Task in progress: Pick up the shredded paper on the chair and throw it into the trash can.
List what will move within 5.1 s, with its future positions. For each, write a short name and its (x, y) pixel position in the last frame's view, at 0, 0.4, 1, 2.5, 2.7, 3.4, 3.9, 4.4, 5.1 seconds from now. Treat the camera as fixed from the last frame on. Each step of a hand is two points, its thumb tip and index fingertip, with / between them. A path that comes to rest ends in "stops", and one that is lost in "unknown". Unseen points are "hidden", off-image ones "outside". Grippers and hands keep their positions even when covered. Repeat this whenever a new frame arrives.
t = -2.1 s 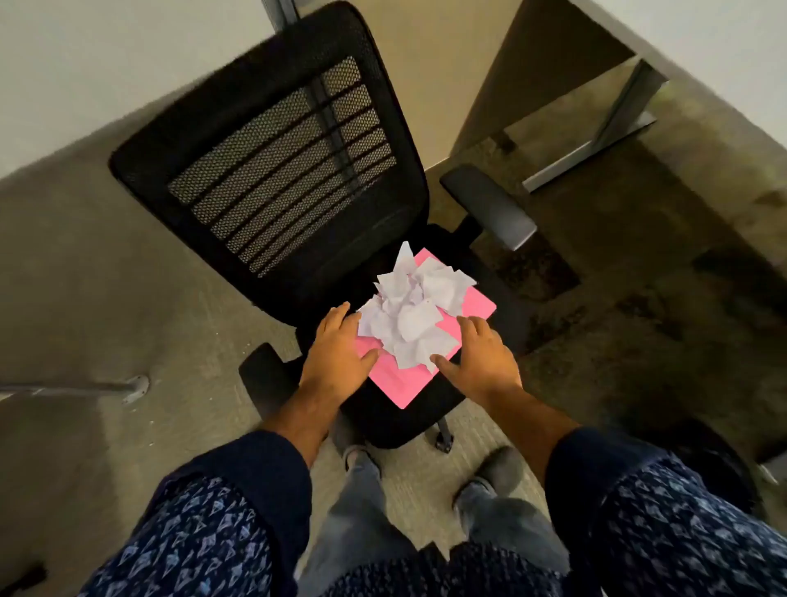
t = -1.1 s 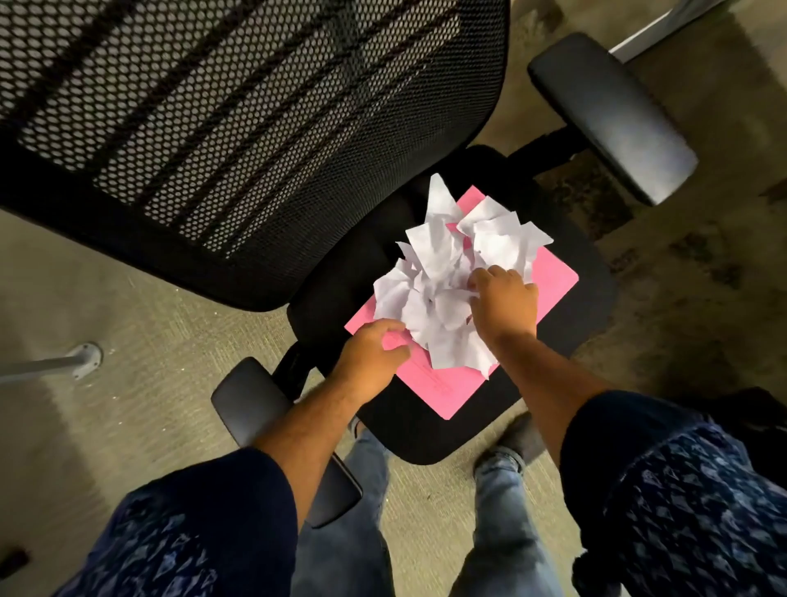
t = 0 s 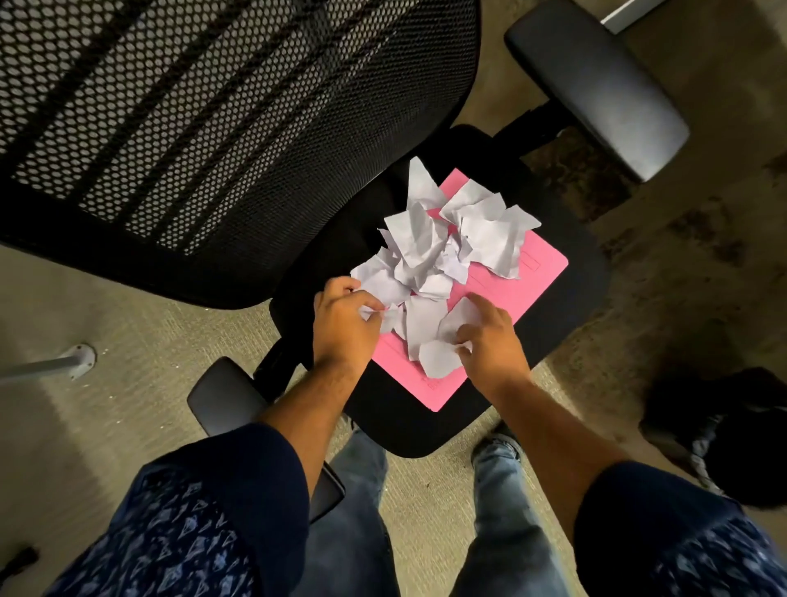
bunch of white paper scraps: (449, 343) (447, 354) (412, 366) (401, 360) (398, 360) (457, 347) (467, 339) (466, 335) (640, 383)
bunch of white paper scraps: (379, 292) (377, 289) (356, 315) (355, 328) (357, 321) (411, 249) (409, 237) (406, 239) (485, 318)
left hand: (380, 318)/(382, 312) (370, 297)/(372, 292) (344, 323)/(343, 313) (342, 336)/(339, 333) (346, 328)/(345, 319) (407, 244)/(397, 236) (408, 229)/(385, 217) (407, 249)/(383, 233) (491, 324)/(492, 321)
right hand: (462, 352)/(455, 343) (477, 365)/(463, 358) (429, 352)/(412, 341) (421, 339)/(403, 321) (420, 343)/(411, 328) (458, 357)/(479, 349) (466, 352)/(488, 337) (463, 345)/(469, 326) (575, 379)/(578, 356)

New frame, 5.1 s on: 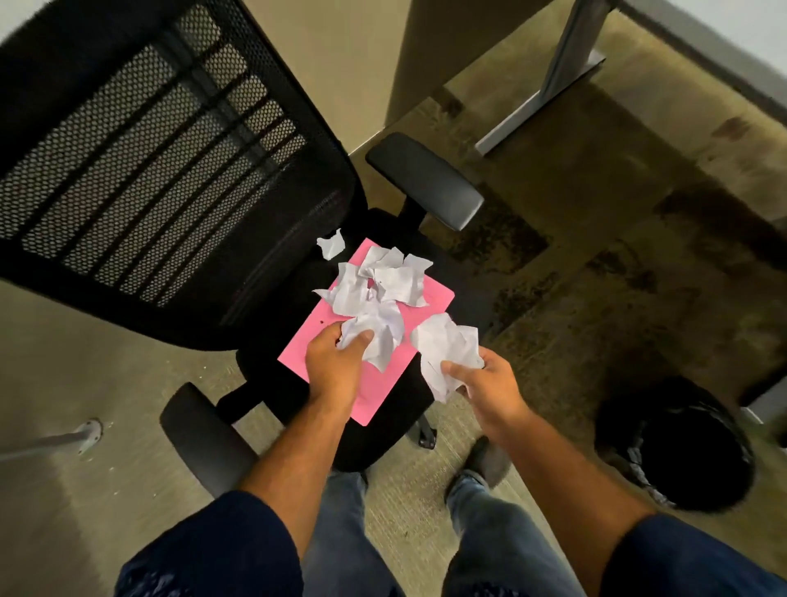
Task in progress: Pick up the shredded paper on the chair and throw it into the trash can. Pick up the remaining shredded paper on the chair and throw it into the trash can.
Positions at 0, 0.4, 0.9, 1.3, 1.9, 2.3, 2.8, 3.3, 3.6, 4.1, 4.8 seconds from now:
bunch of white paper scraps: (446, 353) (580, 368) outside outside outside outside outside hidden hidden hidden hidden
bunch of white paper scraps: (374, 332) (450, 348) (569, 393) (630, 439) (664, 459) (654, 469) (676, 456) (686, 457) (686, 457) (686, 457) hidden
left hand: (369, 332)/(367, 329) (463, 348)/(467, 346) (615, 408)/(612, 403) (696, 455)/(697, 464) (727, 466)/(724, 470) (712, 477)/(712, 471) (718, 471)/(712, 457) (724, 480)/(726, 465) (701, 460)/(711, 451) (522, 401)/(531, 392) (332, 340)/(329, 329)
right hand: (443, 371)/(446, 354) (543, 371)/(556, 360) (736, 516)/(745, 508) (784, 558)/outside (748, 501)/(762, 496) (753, 485)/(753, 483) outside outside outside (645, 416)/(635, 413) (415, 313)/(410, 312)

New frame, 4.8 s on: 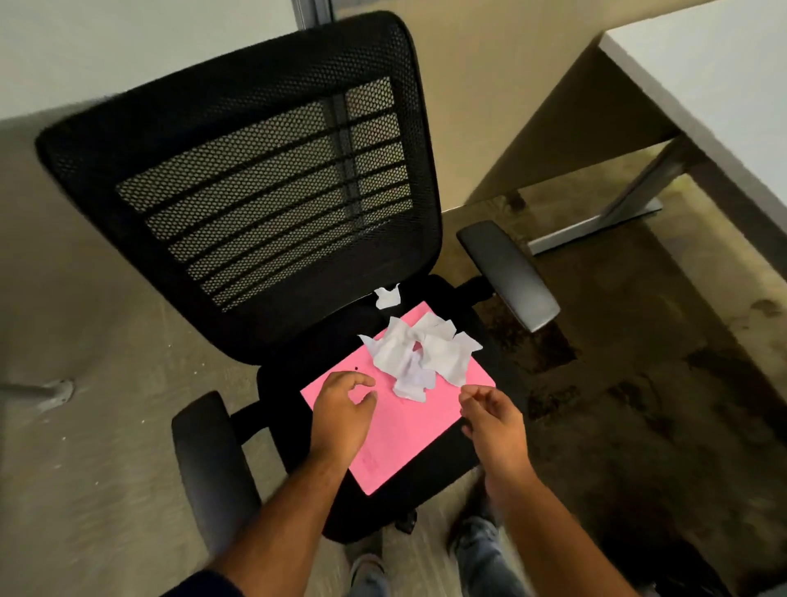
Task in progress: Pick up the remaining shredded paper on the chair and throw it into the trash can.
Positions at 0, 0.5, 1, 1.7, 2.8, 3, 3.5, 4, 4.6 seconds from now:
bunch of white paper scraps: (445, 348) (445, 348) (439, 348) (433, 377) (414, 399) (412, 400) (449, 390) (438, 373) (432, 353)
bunch of white paper scraps: (392, 348) (392, 348) (393, 345) (389, 361) (375, 371) (386, 372) (402, 379) (404, 381) (368, 344)
left hand: (373, 395)/(375, 384) (393, 365)/(389, 353) (394, 367)/(388, 352) (372, 368)/(367, 358) (355, 366)/(353, 367) (367, 365)/(363, 363) (392, 366)/(387, 367) (391, 371)/(385, 364) (360, 350)/(348, 341)
right hand: (464, 395)/(460, 392) (464, 359)/(462, 348) (467, 363)/(462, 352) (450, 366)/(438, 360) (407, 398)/(395, 391) (416, 400)/(409, 396) (459, 380)/(451, 360) (436, 365)/(431, 360) (432, 340)/(426, 325)

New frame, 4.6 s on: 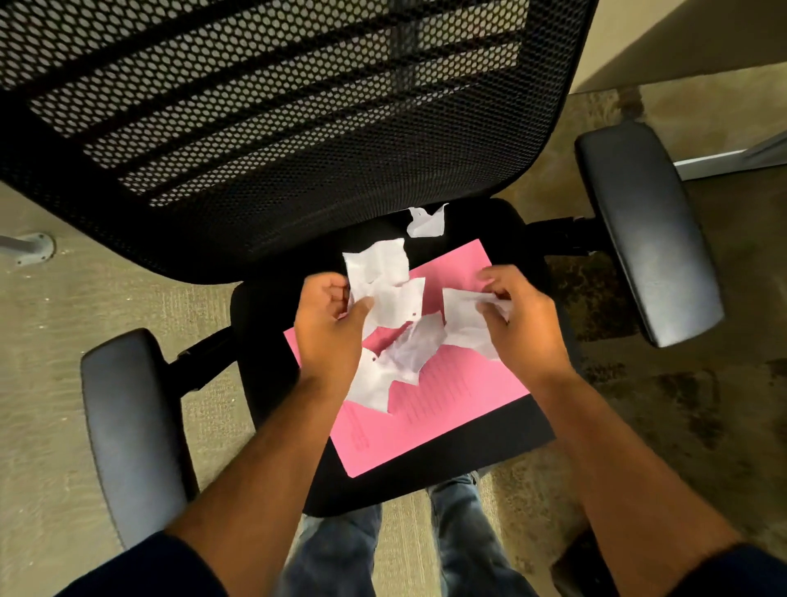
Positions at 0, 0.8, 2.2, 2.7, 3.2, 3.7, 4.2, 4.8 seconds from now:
bunch of white paper scraps: (473, 321) (415, 278) (470, 397) (590, 552) outside outside outside outside
bunch of white paper scraps: (384, 286) (352, 323) (402, 340) (484, 454) (604, 575) outside outside outside
left hand: (369, 298)/(352, 285) (329, 337)/(325, 328) (373, 342)/(370, 334) (484, 470)/(491, 440) outside outside outside outside
right hand: (481, 306)/(478, 281) (434, 263)/(403, 230) (490, 395)/(487, 368) (605, 559)/(648, 528) outside outside outside outside

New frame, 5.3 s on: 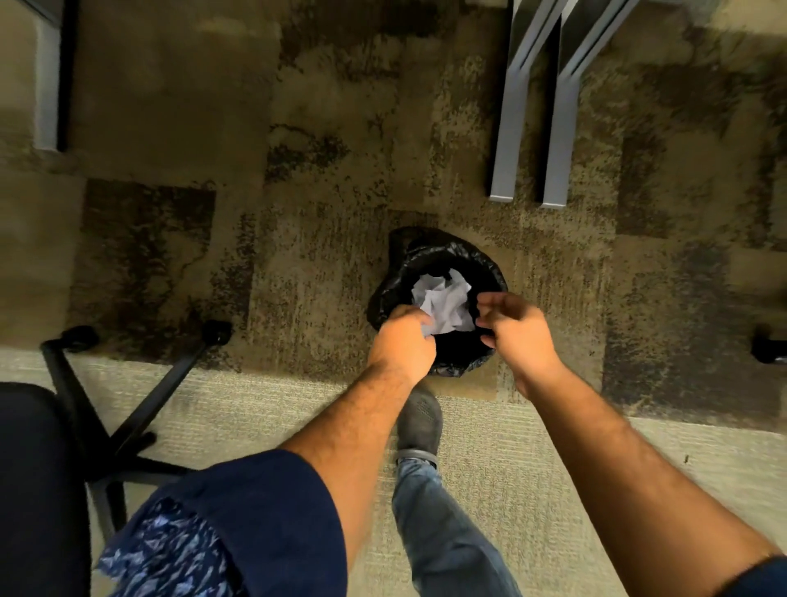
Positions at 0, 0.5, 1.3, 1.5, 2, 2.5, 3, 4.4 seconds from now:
small bunch of white paper scraps: outside outside outside outside outside outside outside (57, 444)
left hand: (423, 337)/(428, 323) (208, 395)/(208, 374) outside outside outside outside outside outside
right hand: (489, 314)/(478, 301) (270, 346)/(253, 331) outside outside outside outside outside (94, 442)/(74, 454)

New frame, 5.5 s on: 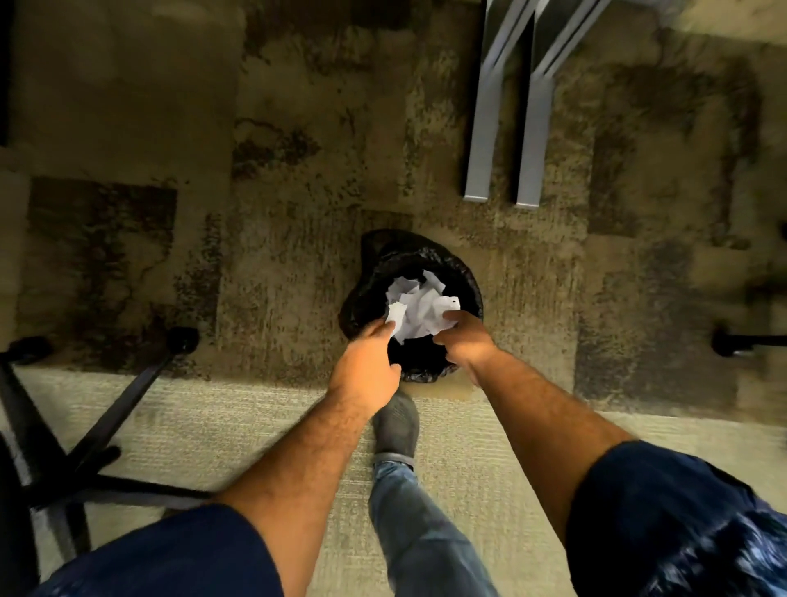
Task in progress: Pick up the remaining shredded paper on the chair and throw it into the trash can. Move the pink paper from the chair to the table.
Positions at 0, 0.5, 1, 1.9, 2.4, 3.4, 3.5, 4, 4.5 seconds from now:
torn white paper scrap: (396, 319) (416, 305) hidden hidden hidden hidden hidden hidden hidden
left hand: (395, 361)/(390, 317) (426, 358)/(426, 325) (339, 350)/(335, 319) outside outside outside outside outside outside
right hand: (440, 340)/(444, 318) (473, 348)/(465, 329) (401, 360)/(382, 346) outside outside outside outside outside outside

